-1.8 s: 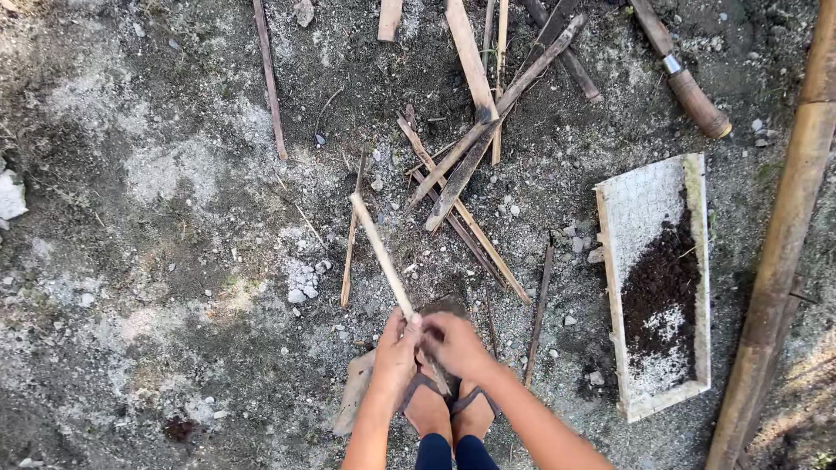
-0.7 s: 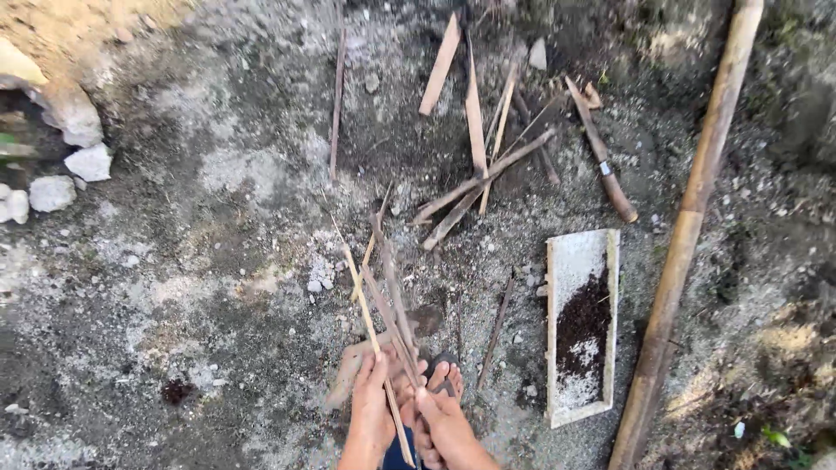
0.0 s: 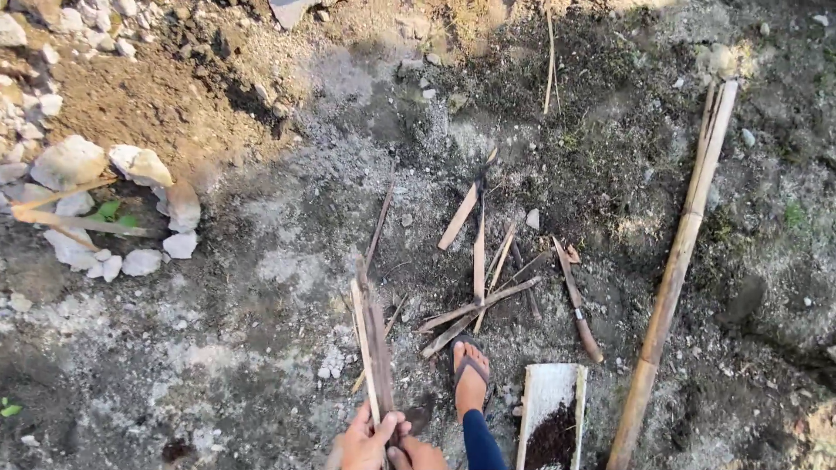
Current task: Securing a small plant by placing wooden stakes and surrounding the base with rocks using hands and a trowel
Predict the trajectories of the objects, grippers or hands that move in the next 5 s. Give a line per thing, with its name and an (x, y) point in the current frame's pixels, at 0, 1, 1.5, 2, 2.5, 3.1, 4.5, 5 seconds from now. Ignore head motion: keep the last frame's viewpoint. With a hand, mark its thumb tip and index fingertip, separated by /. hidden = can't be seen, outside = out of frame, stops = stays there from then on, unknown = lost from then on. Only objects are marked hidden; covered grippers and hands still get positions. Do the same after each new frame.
bundle of wooden sticks: (375, 366) (363, 233) (455, 219) (493, 295) (463, 321) outside hidden hidden
left hand: (392, 414)/(382, 396) (374, 256)/(366, 252) (459, 235)/(448, 227) (481, 315)/(475, 305) (472, 355)/(462, 332) outside unknown
right hand: (391, 450)/(394, 438) (483, 285)/(493, 281) (531, 298)/(541, 297) (482, 310)/(489, 308) (460, 326)/(452, 327) outside unknown

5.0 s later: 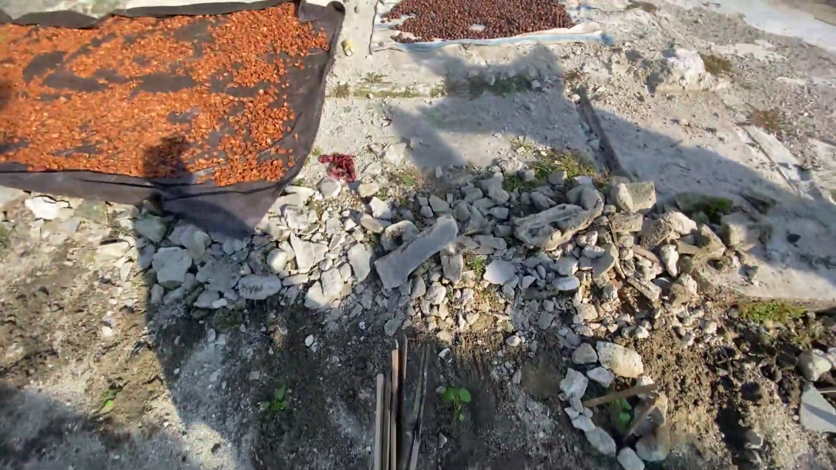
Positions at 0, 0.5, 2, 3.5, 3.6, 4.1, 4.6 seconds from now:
trowel with curved wooden handle: hidden hidden hidden outside outside outside (488, 393)
light brown wooden stake: hidden hidden (440, 344) (452, 370) (451, 370) (467, 360) (465, 366)
thin flat wooden stake: hidden hidden (448, 313) (447, 349) stops

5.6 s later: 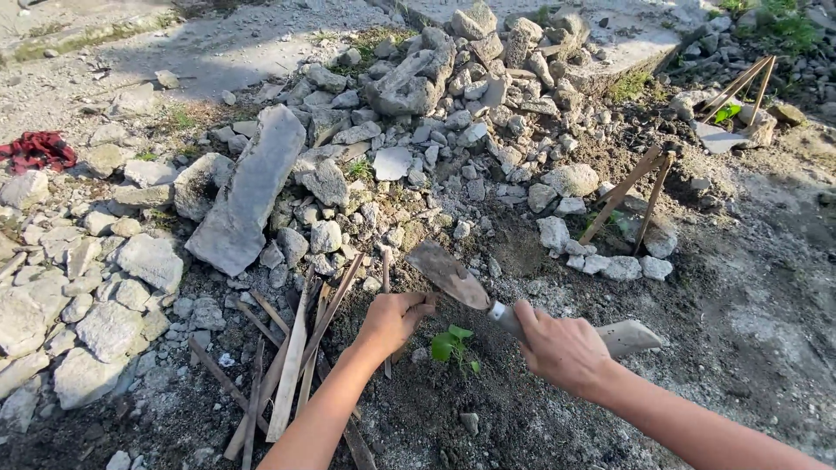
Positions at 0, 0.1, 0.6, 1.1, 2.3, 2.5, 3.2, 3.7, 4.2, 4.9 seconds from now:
trowel with curved wooden handle: (507, 316) (530, 277) (567, 249) (570, 266) (580, 273) (587, 271) (589, 248) (603, 264) (685, 250) (646, 252)
thick dark wooden stake: hidden hidden hidden hidden (250, 418) (245, 430) (313, 297) (508, 341) (503, 350) (502, 360)
left hand: (427, 310)/(433, 304) (429, 306)/(434, 302) (439, 310)/(441, 309) (435, 314)/(439, 304) (281, 322)/(269, 300) (262, 353)/(257, 354) (341, 327)/(335, 318) (520, 350)/(515, 349) (508, 356)/(510, 357) (509, 369)/(506, 366)
right hand: (520, 339)/(529, 321) (534, 313)/(550, 290) (533, 290)/(568, 267) (533, 306)/(554, 286) (576, 308)/(597, 297) (582, 306)/(602, 287) (573, 284)/(600, 270) (585, 305)/(607, 273) (666, 299)/(689, 266) (677, 287)/(690, 262)

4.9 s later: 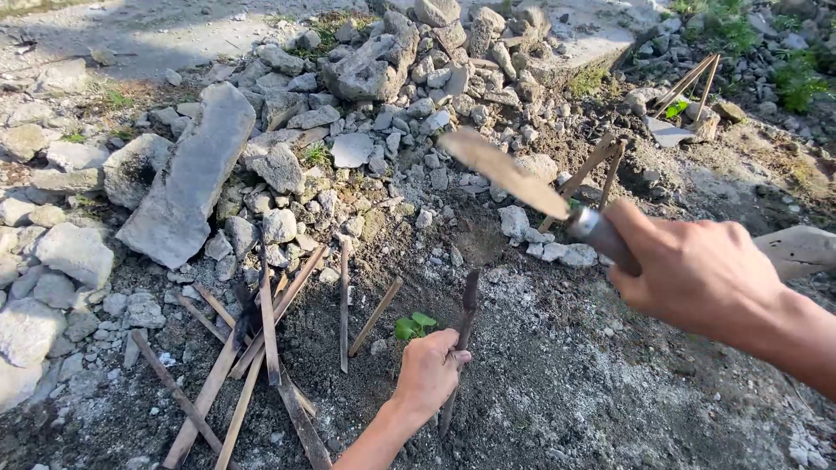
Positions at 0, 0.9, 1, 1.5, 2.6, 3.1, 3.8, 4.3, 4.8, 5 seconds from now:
trowel with curved wooden handle: (590, 227) (577, 233) (552, 290) (491, 258) (553, 196) (543, 276) (557, 388) stops
light brown wooden stake: (375, 316) (375, 316) (375, 316) hidden (383, 344) (411, 325) (399, 328) stops
thick dark wooden stake: (460, 350) (454, 354) (455, 353) (435, 350) stops
thin flat wooden stake: (344, 305) (344, 305) (344, 305) (344, 305) (344, 305) (344, 305) (344, 305) (337, 294) (365, 245) (448, 232)
left hand: (466, 358)/(463, 355) (459, 357)/(457, 357) (462, 359)/(457, 361) (397, 284)/(398, 260) (449, 326)/(445, 309) (436, 339)/(432, 307) (330, 340)/(321, 343) (355, 341)/(331, 324) (336, 281)/(336, 282) (377, 253)/(388, 247)
right hand: (622, 263)/(633, 238) (610, 283)/(606, 269) (596, 314)/(592, 297) (456, 301)/(476, 268) (571, 217)/(587, 195) (547, 302)/(563, 292) unknown

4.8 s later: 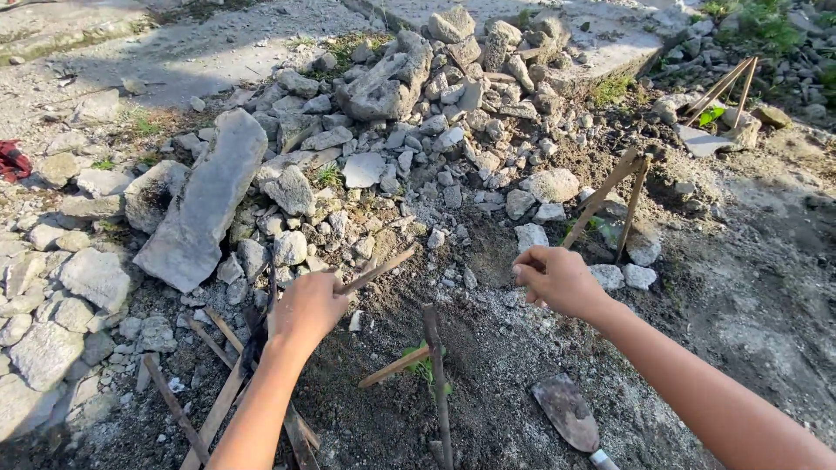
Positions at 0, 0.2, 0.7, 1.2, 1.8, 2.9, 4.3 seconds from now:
trowel with curved wooden handle: (585, 437) (585, 437) (585, 437) (585, 437) (585, 437) (614, 325) (578, 409)
light brown wooden stake: (395, 367) (395, 367) (395, 367) (395, 367) (395, 367) (395, 367) (409, 339)
thin flat wooden stake: (366, 277) (454, 266) (494, 300) (463, 302) (466, 307) (457, 315) (444, 332)
left hand: (342, 309)/(343, 310) (378, 285)/(391, 277) (447, 310)/(454, 289) (477, 327)/(482, 313) (481, 331)/(484, 327) (475, 332)/(476, 328) (439, 355)/(445, 337)
right hand: (520, 277)/(516, 273) (509, 254)/(521, 243) (509, 294)/(520, 291) (473, 318)/(480, 314) (601, 456)/(617, 430) (588, 358)/(623, 333) (451, 339)/(439, 328)

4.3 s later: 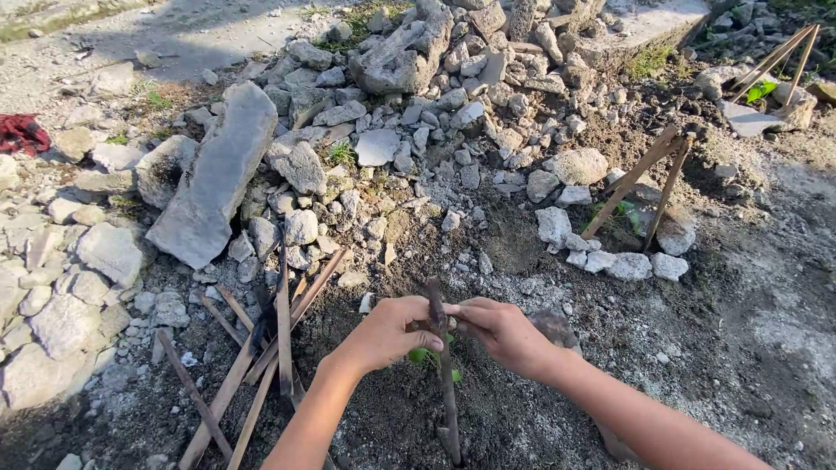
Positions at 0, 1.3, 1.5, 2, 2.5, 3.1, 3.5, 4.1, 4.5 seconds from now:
trowel with curved wooden handle: (594, 398) (594, 398) (594, 398) (594, 398) (585, 387) (458, 366) stops
light brown wooden stake: (415, 325) (439, 333) (438, 333) (432, 334) (440, 331) (436, 350) stops
thin flat wooden stake: (452, 321) hidden hidden hidden hidden hidden (480, 327) stops
small whitish rock: (65, 325) (65, 325) (65, 325) (65, 325) (65, 325) (41, 318) (31, 315) (148, 244) (371, 326)
left hand: (446, 345)/(454, 326) (464, 350)/(456, 344) (462, 352)/(453, 345) (450, 363)/(453, 315) (461, 363)/(457, 303) (50, 317)/(45, 318) (99, 345)/(73, 303) (163, 272)/(156, 255) (369, 347)/(392, 335)
right hand: (460, 327)/(448, 314) (532, 359)/(516, 338) (526, 360)/(514, 336) (528, 346)/(521, 321) (584, 420)/(601, 387) (173, 318)/(180, 281) (239, 406)/(242, 362) (211, 446)/(212, 419) (313, 449)/(309, 450)

